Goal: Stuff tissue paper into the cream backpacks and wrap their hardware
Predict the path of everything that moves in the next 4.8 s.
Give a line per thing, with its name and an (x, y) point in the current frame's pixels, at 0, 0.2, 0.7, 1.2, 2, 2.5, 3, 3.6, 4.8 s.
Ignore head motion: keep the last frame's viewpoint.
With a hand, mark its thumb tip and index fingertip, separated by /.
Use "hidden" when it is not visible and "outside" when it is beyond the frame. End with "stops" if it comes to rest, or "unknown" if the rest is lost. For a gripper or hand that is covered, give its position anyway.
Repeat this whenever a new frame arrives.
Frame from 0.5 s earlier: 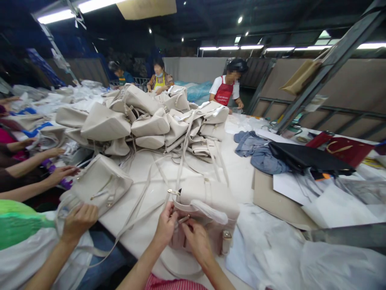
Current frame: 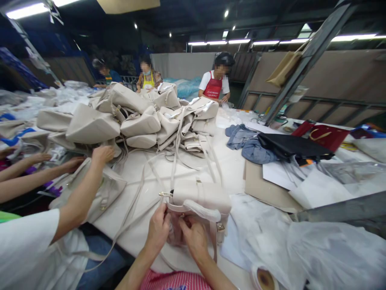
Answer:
cream backpack with gold hardware: (199, 211) (197, 209) (198, 212) (199, 211) (201, 210) (199, 208) (200, 208) (200, 211) (203, 222)
small piece of white tissue paper: hidden hidden hidden hidden (261, 236) (267, 243) (254, 250) (188, 235) (185, 232)
left hand: (169, 213)/(171, 212) (170, 212)/(172, 211) (182, 222)/(180, 233) (191, 218)/(187, 226) (192, 214)/(187, 220) (190, 211)/(187, 218) (190, 212)/(186, 216) (188, 223)/(183, 229) (186, 229)/(182, 224)
right hand: (180, 218)/(179, 223) (180, 214)/(180, 218) (182, 220)/(180, 226) (262, 241)/(254, 240) (265, 245)/(264, 248) (267, 244)/(267, 251) (250, 249)/(251, 246) (189, 230)/(194, 227) (191, 229)/(192, 229)

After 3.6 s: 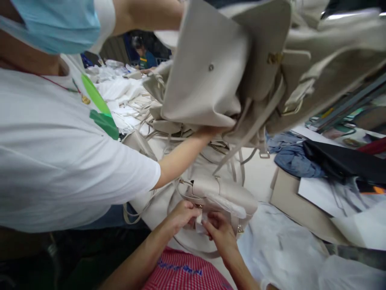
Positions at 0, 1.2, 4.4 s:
cream backpack with gold hardware: (218, 205) (219, 217) (220, 222)
left hand: (204, 213)/(198, 216) (201, 218)/(197, 212) (199, 221)/(198, 223)

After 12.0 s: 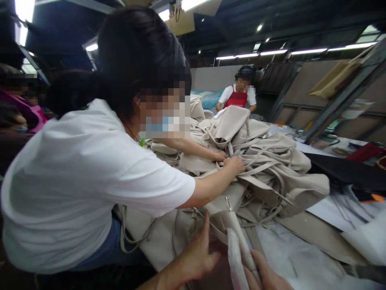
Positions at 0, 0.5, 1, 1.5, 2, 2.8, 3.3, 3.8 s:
cream backpack with gold hardware: (232, 250) (269, 273) (248, 278) (228, 282) (222, 260) (231, 274) (230, 276) (227, 269)
left hand: (223, 265)/(208, 213) outside/(241, 261) unknown

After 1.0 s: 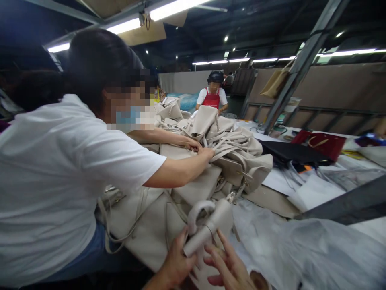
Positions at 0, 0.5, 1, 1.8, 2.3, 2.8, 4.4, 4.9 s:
cream backpack with gold hardware: (214, 237) (200, 245) (197, 232) (196, 231) (195, 232) (194, 230) hidden hidden

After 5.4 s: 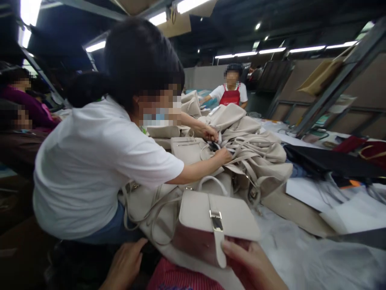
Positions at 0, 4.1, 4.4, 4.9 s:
cream backpack with gold hardware: (216, 227) (202, 235) (199, 231) (198, 231)
left hand: (135, 261)/(149, 243) (247, 243)/(248, 249) (255, 243)/(250, 250) (256, 247)/(254, 252)
right hand: (223, 242)/(213, 229) (211, 259)/(204, 244) (278, 263)/(267, 256) (273, 254)/(264, 251)

